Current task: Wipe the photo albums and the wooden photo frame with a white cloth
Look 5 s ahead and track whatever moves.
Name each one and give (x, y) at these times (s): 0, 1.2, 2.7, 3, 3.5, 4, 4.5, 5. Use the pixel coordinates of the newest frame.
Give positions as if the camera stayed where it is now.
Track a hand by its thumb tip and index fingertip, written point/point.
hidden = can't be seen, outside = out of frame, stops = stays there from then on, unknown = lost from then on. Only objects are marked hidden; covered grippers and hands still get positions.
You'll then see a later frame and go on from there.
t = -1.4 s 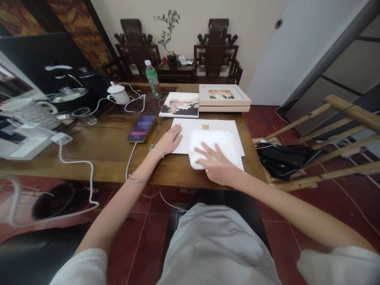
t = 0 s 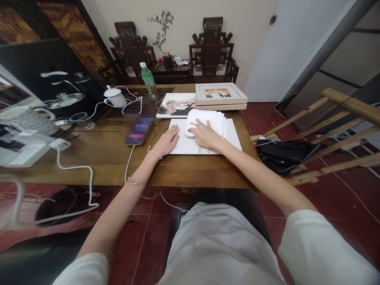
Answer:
white cloth: (206, 125) (201, 126) (206, 127) (192, 132) (202, 128) (187, 118) (226, 118) (234, 144)
left hand: (179, 136)/(181, 129) (178, 135)/(181, 128) (180, 133)/(182, 128) (172, 126)/(176, 117) (179, 131)/(183, 132) (178, 136)/(183, 133) (179, 136)/(183, 132) (180, 137)/(180, 129)
right hand: (201, 136)/(188, 132) (192, 140)/(183, 136) (198, 143)/(189, 138) (183, 148)/(175, 146) (196, 138)/(189, 139) (178, 123)/(173, 123) (223, 118)/(217, 120) (239, 156)/(230, 159)

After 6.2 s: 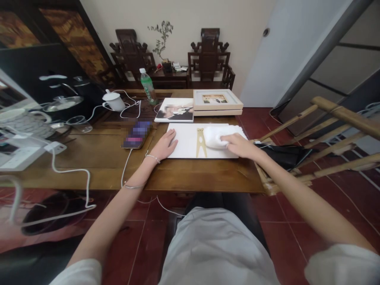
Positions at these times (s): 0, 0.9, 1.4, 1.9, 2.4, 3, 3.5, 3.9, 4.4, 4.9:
white cloth: (223, 137) (227, 152) (211, 125) (206, 148) (205, 122) (203, 122) (186, 119) (203, 131) (197, 135) (199, 151)
right hand: (230, 146)/(223, 149) (235, 162)/(228, 167) (206, 136)/(195, 132) (204, 165)/(189, 162) (203, 123)/(196, 126) (198, 122)/(192, 126) (180, 116)/(176, 119) (196, 142)/(187, 141) (192, 147)/(182, 145) (191, 166)/(181, 164)

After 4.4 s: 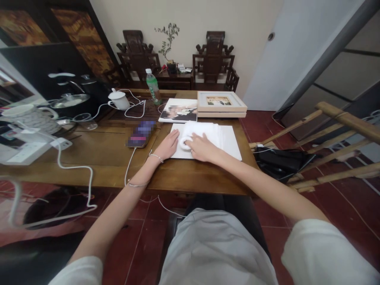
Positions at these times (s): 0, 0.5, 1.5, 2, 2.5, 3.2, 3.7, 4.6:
white cloth: (201, 136) (202, 152) (200, 143) (186, 125) (222, 122) (230, 145) (228, 134) (227, 131)
right hand: (195, 148)/(185, 145) (194, 167)/(184, 164) (203, 153)/(196, 157) (179, 128)/(173, 129) (218, 125)/(211, 126) (230, 160)/(219, 158) (228, 149)/(216, 147) (225, 144)/(216, 140)

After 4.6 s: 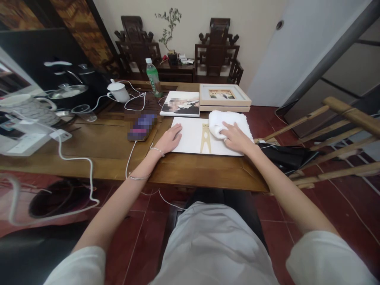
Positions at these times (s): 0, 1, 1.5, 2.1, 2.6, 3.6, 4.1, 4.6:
white cloth: (229, 126) (230, 129) (230, 126) (233, 145) (230, 127) (234, 151) (229, 121) (232, 145)
right hand: (227, 139)/(218, 134) (227, 143)/(218, 139) (226, 138)/(217, 133) (233, 163)/(220, 162) (226, 142)/(217, 138) (232, 168)/(219, 166) (226, 131)/(217, 129) (231, 163)/(218, 159)

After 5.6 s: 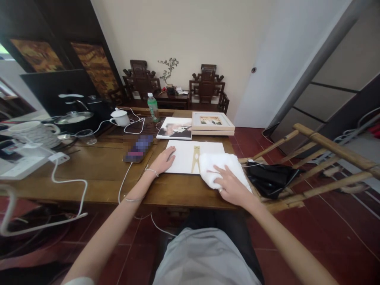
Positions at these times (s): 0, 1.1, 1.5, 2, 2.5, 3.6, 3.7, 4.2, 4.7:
white cloth: (222, 171) (221, 166) (207, 147) (202, 162) (200, 155) (191, 160) (194, 154) (179, 143) (215, 141)
left hand: (175, 156)/(177, 150) (175, 156)/(178, 150) (175, 156)/(176, 149) (176, 156)/(177, 149) (175, 156)/(177, 149) (171, 147)/(174, 144) (174, 149)/(176, 146) (174, 155)/(177, 154) (176, 156)/(178, 151)
right hand: (223, 189)/(211, 186) (222, 180)/(212, 176) (200, 157)/(191, 153) (197, 177)/(186, 175) (194, 169)/(183, 165) (186, 171)/(180, 172) (188, 161)/(182, 161) (168, 145)/(165, 145) (208, 139)/(203, 141)

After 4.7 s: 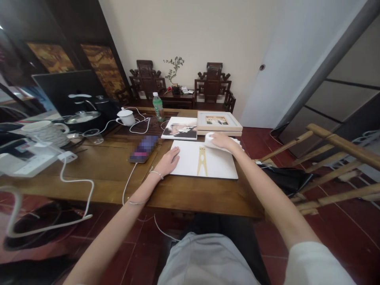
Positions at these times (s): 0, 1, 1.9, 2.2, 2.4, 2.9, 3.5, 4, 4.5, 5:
white cloth: (221, 142) (221, 144) (220, 141) (227, 159) (229, 175) (223, 142) (229, 169) (222, 147) (224, 164) (208, 150)
right hand: (213, 140)/(208, 141) (221, 153)/(212, 151) (221, 146)/(213, 147) (230, 172)/(218, 170) (237, 190)/(222, 190) (226, 148)/(220, 150) (234, 183)/(221, 183) (220, 158)/(210, 156) (227, 176)/(214, 175) (203, 163)/(192, 160)

